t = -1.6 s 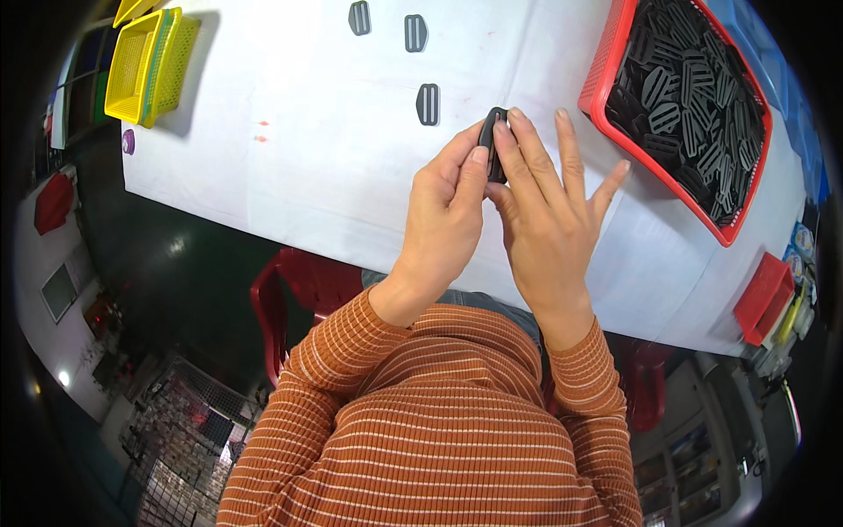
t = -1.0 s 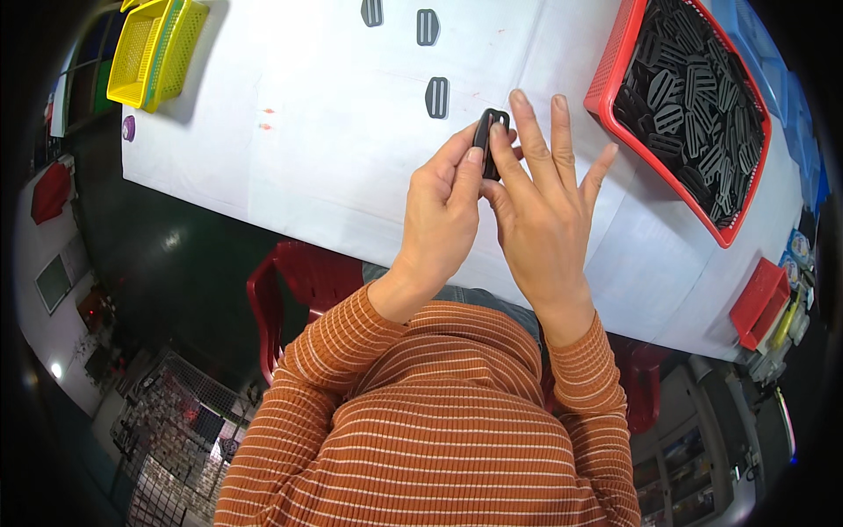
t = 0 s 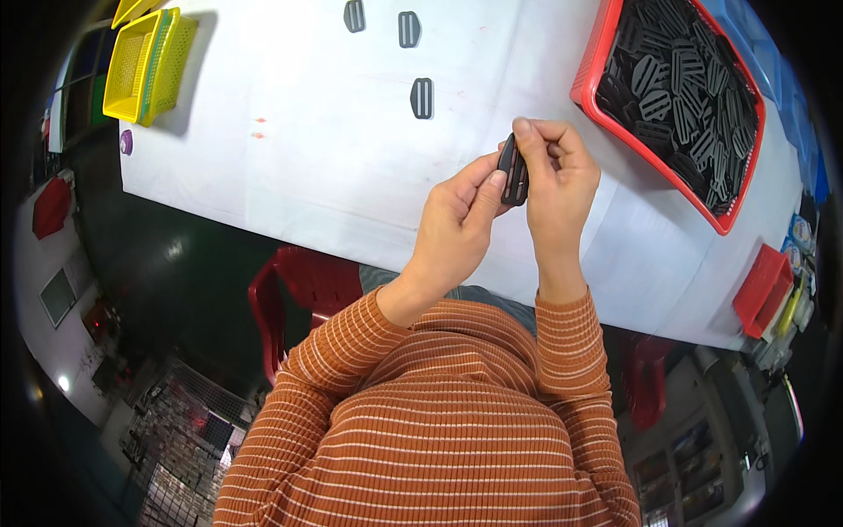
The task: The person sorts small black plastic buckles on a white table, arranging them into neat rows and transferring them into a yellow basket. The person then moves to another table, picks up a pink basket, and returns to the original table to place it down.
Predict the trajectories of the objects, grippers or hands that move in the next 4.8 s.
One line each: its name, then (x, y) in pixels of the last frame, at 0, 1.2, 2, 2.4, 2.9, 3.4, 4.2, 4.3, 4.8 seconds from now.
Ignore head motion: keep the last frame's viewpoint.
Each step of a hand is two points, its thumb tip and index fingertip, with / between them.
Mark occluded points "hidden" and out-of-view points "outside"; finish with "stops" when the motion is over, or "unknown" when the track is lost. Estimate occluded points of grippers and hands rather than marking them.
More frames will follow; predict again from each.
black plastic buckle: (514, 170) (525, 148) (529, 157) (567, 148) hidden hidden hidden hidden hidden
black plastic buckle: (410, 29) (410, 29) (410, 29) (410, 29) (410, 29) (476, 63) (524, 125) (525, 134) (527, 144)
left hand: (498, 172)/(516, 153) (494, 143)/(503, 134) (524, 181)/(532, 173) (559, 168)/(564, 165) (410, 52)/(401, 45) (456, 59)/(464, 69) (495, 125)/(516, 141) (495, 125)/(519, 139) (501, 135)/(513, 145)
right hand: (516, 127)/(515, 121) (557, 146)/(547, 126) (529, 138)/(522, 127) (579, 140)/(570, 118) (741, 118)/(745, 105) (558, 119)/(559, 87) (509, 142)/(525, 88) (515, 134)/(526, 95) (523, 132)/(531, 118)

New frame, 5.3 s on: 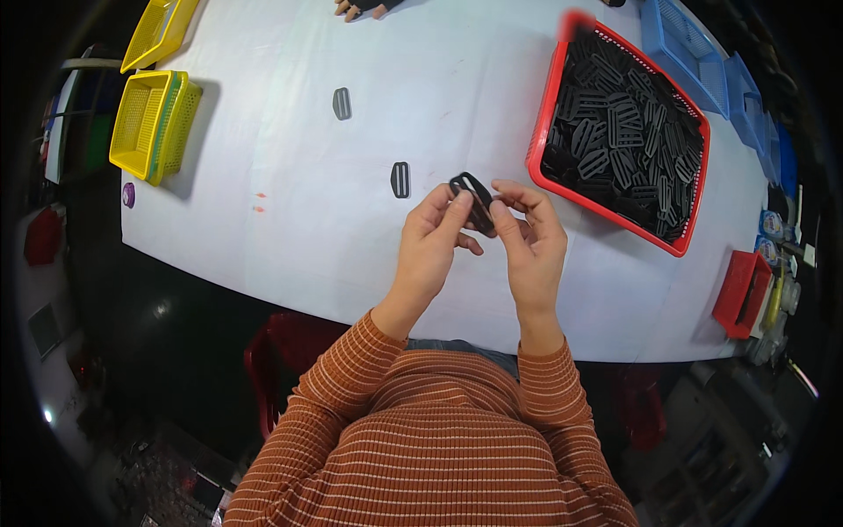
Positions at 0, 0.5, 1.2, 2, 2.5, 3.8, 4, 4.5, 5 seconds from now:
black plastic buckle: (474, 204) (480, 214) (481, 195) (528, 201) (503, 203) (444, 192) (461, 195) (453, 222) (445, 224)
left hand: (474, 198)/(487, 198) (462, 207)/(480, 209) (453, 170)/(468, 191) (487, 207)/(488, 202) (478, 212)/(486, 213) (427, 184)/(451, 195) (424, 180)/(458, 182) (410, 176)/(468, 175) (438, 204)/(463, 190)
right hand: (496, 203)/(500, 183) (481, 202)/(466, 184) (456, 235)/(475, 185) (539, 175)/(525, 186) (532, 181)/(507, 189) (479, 177)/(472, 155) (478, 209)/(476, 191) (482, 245)/(482, 239) (443, 254)/(454, 210)

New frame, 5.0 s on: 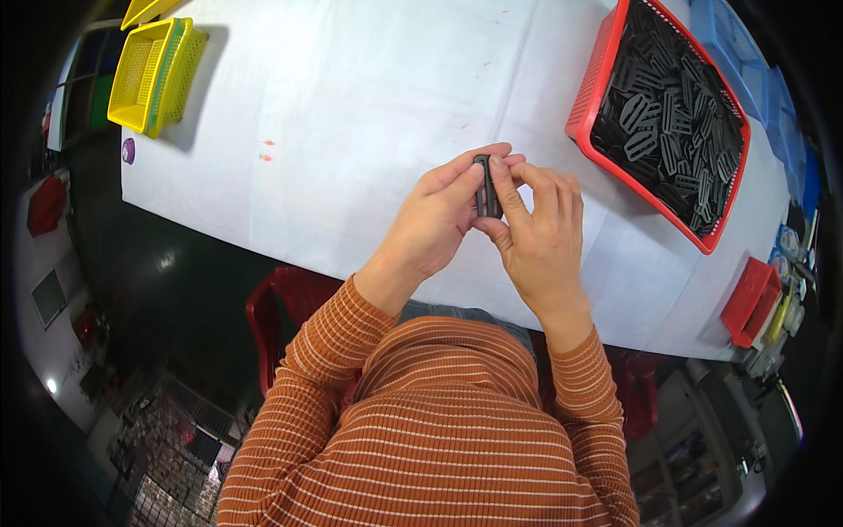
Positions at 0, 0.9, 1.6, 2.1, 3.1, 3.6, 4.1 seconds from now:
black plastic buckle: (489, 186) (544, 173) (486, 191) (456, 179) (538, 177) (571, 164) (613, 192)
left hand: (480, 162)/(506, 148) (509, 156)/(526, 126) (447, 122)/(521, 121) (405, 116)/(494, 133) (501, 142)/(545, 137) (534, 161)/(546, 162) (591, 161)/(576, 205)
right hand: (478, 219)/(495, 170) (576, 182)/(560, 176) (482, 247)/(475, 185) (460, 256)/(443, 212) (543, 176)/(554, 150) (566, 156)/(576, 145) (629, 166)/(613, 175)

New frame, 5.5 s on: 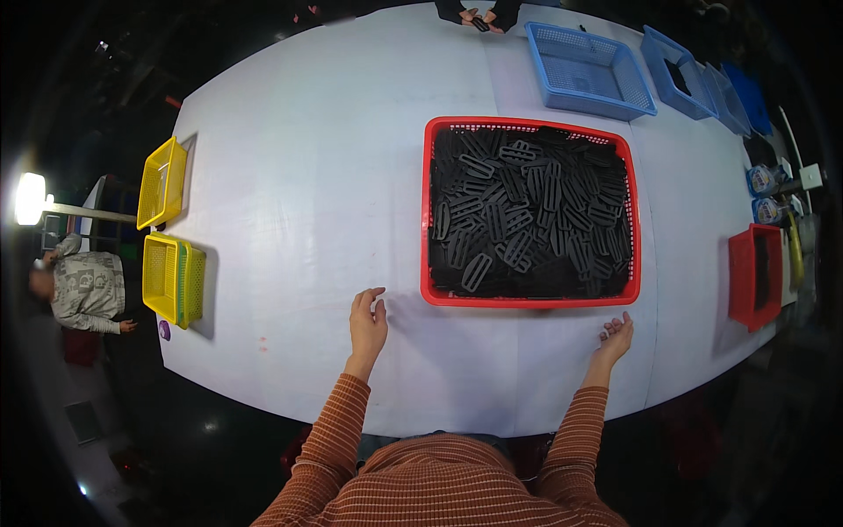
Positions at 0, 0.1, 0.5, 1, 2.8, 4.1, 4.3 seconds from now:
left hand: (379, 301)/(381, 290) (379, 313)/(378, 300) (376, 317)/(369, 294) (379, 315)/(357, 290) (458, 371)/(457, 345) (446, 200)/(432, 168) (439, 201)/(426, 170)
right hand: (630, 320)/(624, 312) (606, 332)/(599, 328) (347, 440)/(344, 425) (283, 458)/(301, 440) (530, 352)/(528, 342) (631, 234)/(637, 221) (631, 231)/(631, 217)

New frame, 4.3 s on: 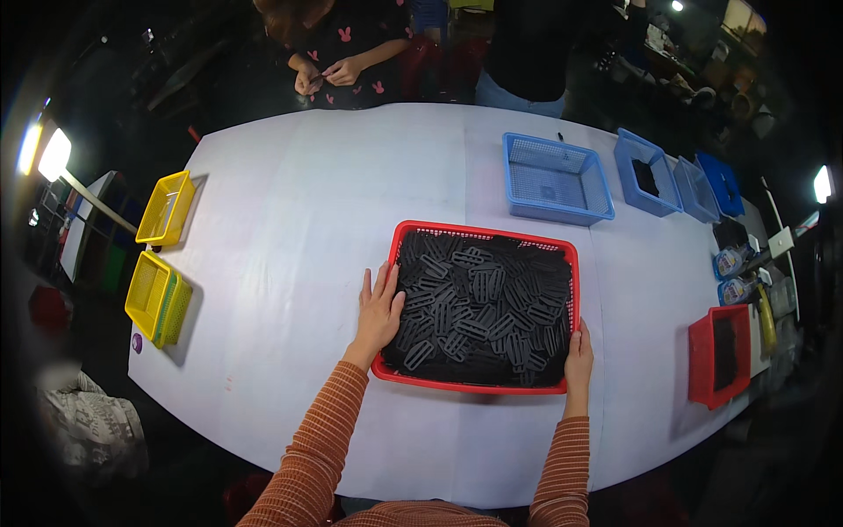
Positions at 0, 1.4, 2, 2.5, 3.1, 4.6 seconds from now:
large red basket of black buckles: (479, 307) (462, 322) (433, 342) (426, 345) (474, 355) (105, 388)
left hand: (402, 295)/(394, 267) (384, 284)/(382, 277) (385, 285)/(386, 294) (383, 284)/(382, 295) (385, 282)/(382, 276) (355, 483)/(345, 455)
right hand: (577, 330)/(581, 317) (571, 341)/(570, 332) (576, 331)/(575, 332) (575, 332)/(571, 332) (567, 328)/(571, 327) (482, 466)/(513, 445)

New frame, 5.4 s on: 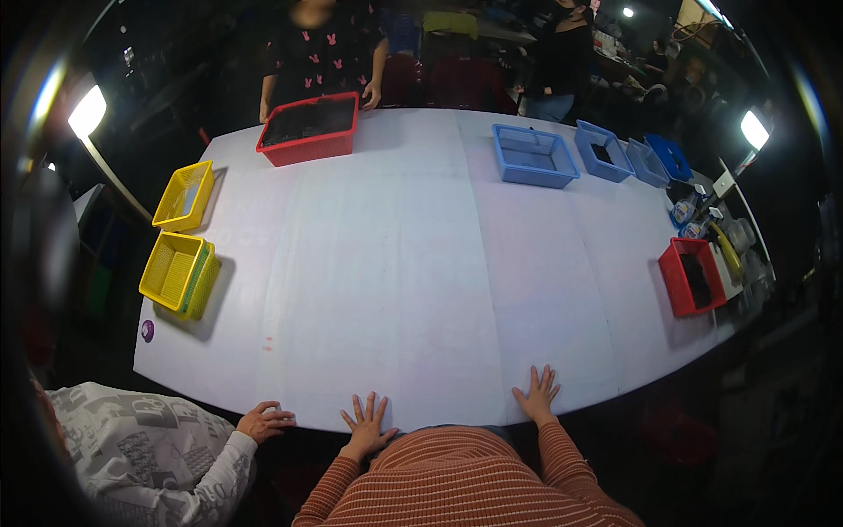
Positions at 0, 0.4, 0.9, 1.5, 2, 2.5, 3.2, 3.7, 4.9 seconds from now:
dark red plastic chair: hidden hidden hidden hidden (306, 494) (306, 494) (306, 494) outside outside

